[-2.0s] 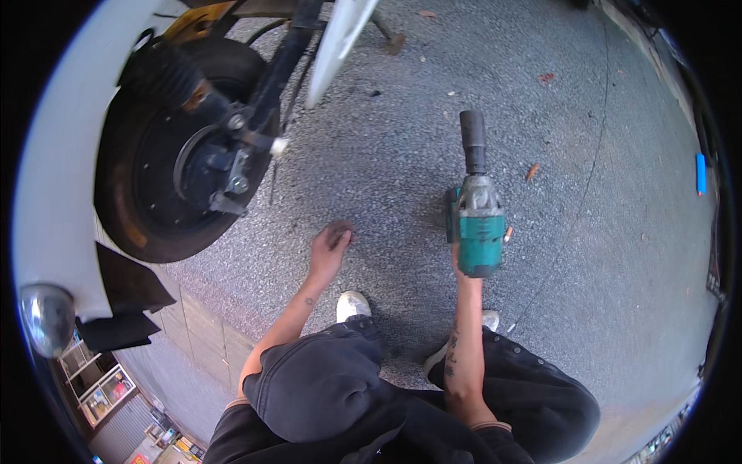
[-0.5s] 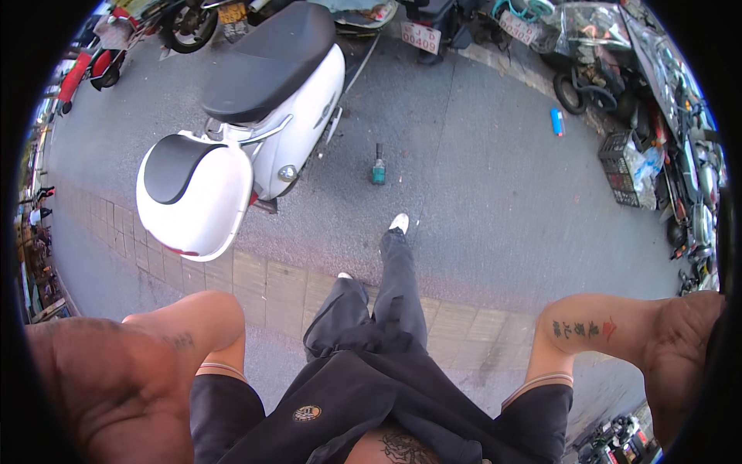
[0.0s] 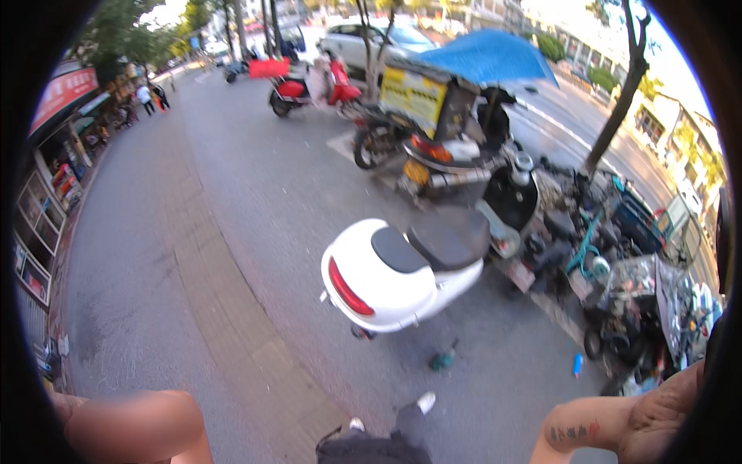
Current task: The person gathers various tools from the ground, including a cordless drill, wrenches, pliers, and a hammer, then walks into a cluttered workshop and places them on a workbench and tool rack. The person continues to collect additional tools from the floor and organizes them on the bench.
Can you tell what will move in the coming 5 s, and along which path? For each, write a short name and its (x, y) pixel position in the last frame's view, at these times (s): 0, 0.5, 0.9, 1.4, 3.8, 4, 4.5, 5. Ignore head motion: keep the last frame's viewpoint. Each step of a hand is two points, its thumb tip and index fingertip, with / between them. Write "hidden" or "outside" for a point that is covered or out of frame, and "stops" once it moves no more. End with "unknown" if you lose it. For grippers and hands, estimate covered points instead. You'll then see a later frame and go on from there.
left hand: outside (122, 304)/(123, 283) (130, 213)/(134, 200) (149, 162)/(154, 156) (431, 91)/(442, 75) (426, 146)/(438, 146) (455, 170)/(456, 171) (427, 201)/(427, 203)

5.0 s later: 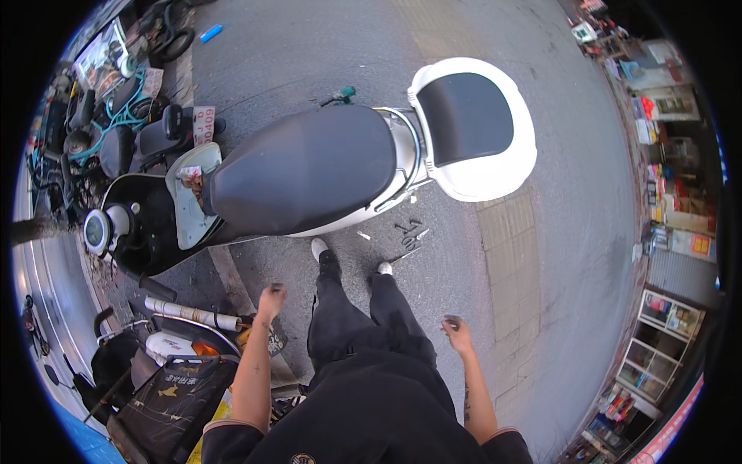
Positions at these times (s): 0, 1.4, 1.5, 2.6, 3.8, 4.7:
metal scissors: (415, 239) (415, 239) (415, 239) (418, 240) (411, 222) (428, 271)
long screwdriver: (405, 255) (409, 258) (409, 259) (424, 247) (415, 226) (436, 271)
large dark socket: (415, 223) (415, 223) (415, 223) (415, 223) hidden (426, 265)
small dark socket: (399, 227) (399, 227) (399, 227) (399, 231) (385, 239) (399, 234)
flat silver metal plate: (364, 235) (359, 235) (360, 236) hidden (395, 235) (406, 234)
left hand: (283, 288)/(281, 287) (355, 239)/(355, 233) (355, 239)/(355, 234) (398, 237)/(399, 227) (389, 241)/(385, 237) (402, 237)/(399, 232)
right hand: (443, 323)/(445, 318) (404, 257)/(407, 259) (406, 257)/(408, 259) (417, 241)/(418, 241) (417, 228)/(417, 220) (424, 267)/(430, 270)

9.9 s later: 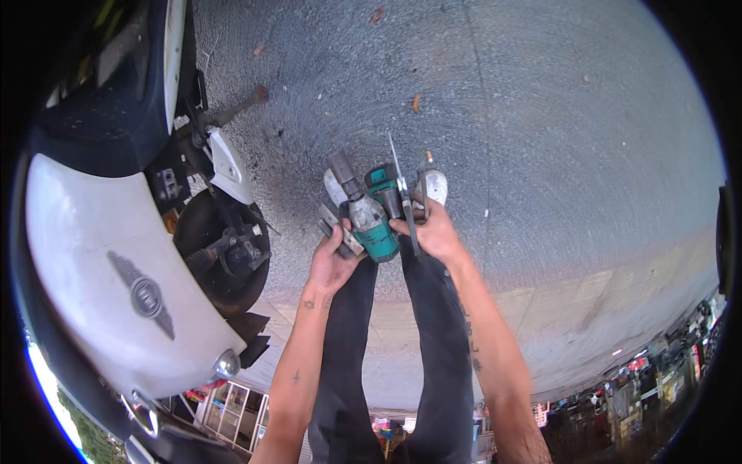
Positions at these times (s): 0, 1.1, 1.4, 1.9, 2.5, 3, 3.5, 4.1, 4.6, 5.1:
teal cordless impact wrench: (370, 218) hidden (637, 441) (606, 439) (600, 432) (595, 428) (588, 427) (584, 424) (581, 422) (578, 418)
metal scissors: (405, 195) hidden (621, 447) (594, 446) (591, 438) (589, 431) (582, 429) (580, 425) (576, 422) (575, 417)
long screwdriver: (424, 203) hidden (613, 452) (588, 449) (587, 440) (585, 432) (580, 431) (577, 426) (574, 424) (572, 419)
large dark socket: (392, 205) hidden (627, 444) (599, 443) (594, 436) (591, 430) (585, 429) (581, 424) (578, 421) (576, 417)
small dark socket: (328, 230) hidden hidden (617, 437) (607, 430) hidden hidden hidden (584, 421) (582, 418)
slim socket extension bit: hidden hidden hidden (618, 436) (607, 429) (602, 427) (593, 424) (589, 422) (585, 421) (582, 417)
flat silver metal plate: (340, 229) hidden hidden (614, 438) (604, 431) (599, 428) (591, 425) (587, 423) (583, 422) (580, 418)

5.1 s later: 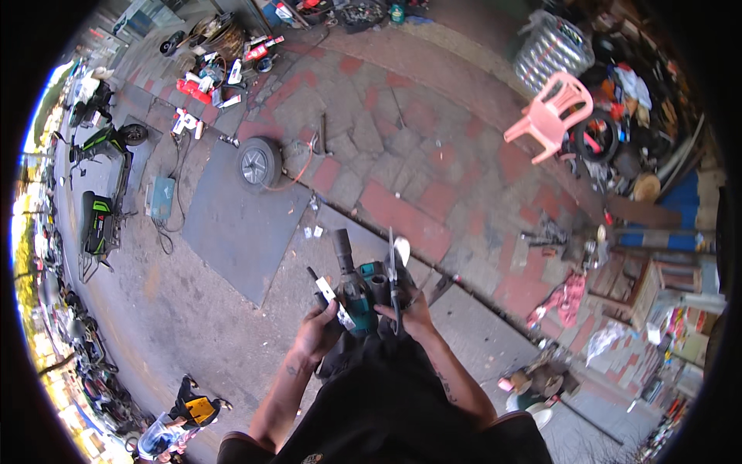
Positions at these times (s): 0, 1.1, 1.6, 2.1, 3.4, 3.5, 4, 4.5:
teal cordless impact wrench: (356, 297) (312, 1) outside (315, 22) (320, 46) stops
metal scissors: (394, 282) outside outside (325, 15) (335, 38) (336, 37) (322, 38) (324, 38)
long screwdriver: (415, 296) outside outside (331, 12) (340, 35) (341, 35) (325, 37) (327, 37)
large dark socket: (380, 289) outside outside (322, 18) (333, 41) (334, 40) hidden hidden
small dark socket: (321, 300) (291, 0) outside (301, 24) (305, 46) stops
slim socket extension bit: (313, 275) outside outside (297, 25) (299, 47) (297, 45) stops
flat silver metal plate: (335, 303) outside outside (306, 22) (309, 44) (307, 43) stops
left hand: (332, 305)/(345, 298) outside outside (304, 21)/(310, 23) (307, 42)/(312, 45) (304, 42)/(309, 44) (306, 40)/(310, 42) (307, 37)/(311, 39)
right hand: (378, 313)/(385, 285) outside outside (321, 17)/(322, 19) (332, 41)/(336, 41) (333, 40)/(336, 41) (320, 39)/(324, 38) (321, 40)/(325, 38)

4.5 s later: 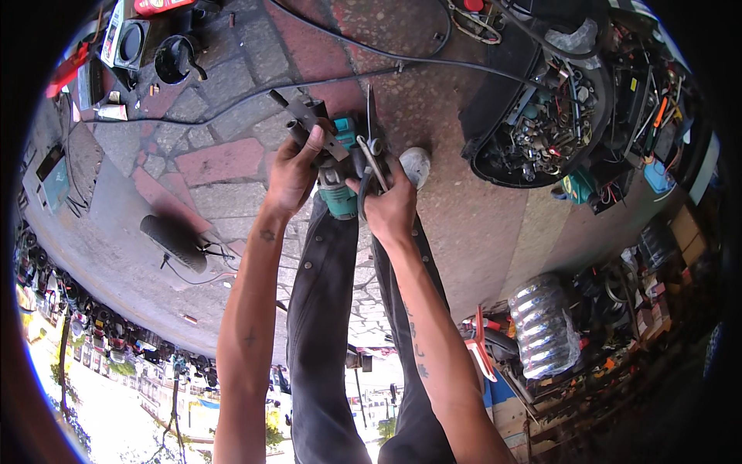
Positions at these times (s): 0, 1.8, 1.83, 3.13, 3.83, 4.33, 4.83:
metal scissors: (373, 148) (616, 311) (617, 308) (653, 143) (651, 155) (647, 193) (666, 298)
long screwdriver: (379, 176) (613, 328) (614, 326) (654, 150) (653, 160) (647, 205) (662, 309)
small dark socket: (297, 131) (597, 334) (598, 329) hidden hidden hidden hidden
slim socket extension bit: (281, 100) (607, 310) (608, 306) hidden hidden hidden hidden
flat silver metal plate: (318, 130) (602, 326) (603, 321) hidden hidden (644, 180) hidden
left hand: (314, 129)/(330, 127) (601, 342)/(592, 335) (603, 337)/(593, 332) (656, 134)/(647, 132) (647, 141)/(640, 144) (643, 132)/(633, 128) (665, 314)/(662, 305)
right hand: (351, 180)/(375, 155) (605, 330)/(609, 301) (607, 324)/(609, 297) (652, 138)/(648, 141) (651, 155)/(648, 149) (644, 191)/(644, 183) (663, 310)/(665, 294)

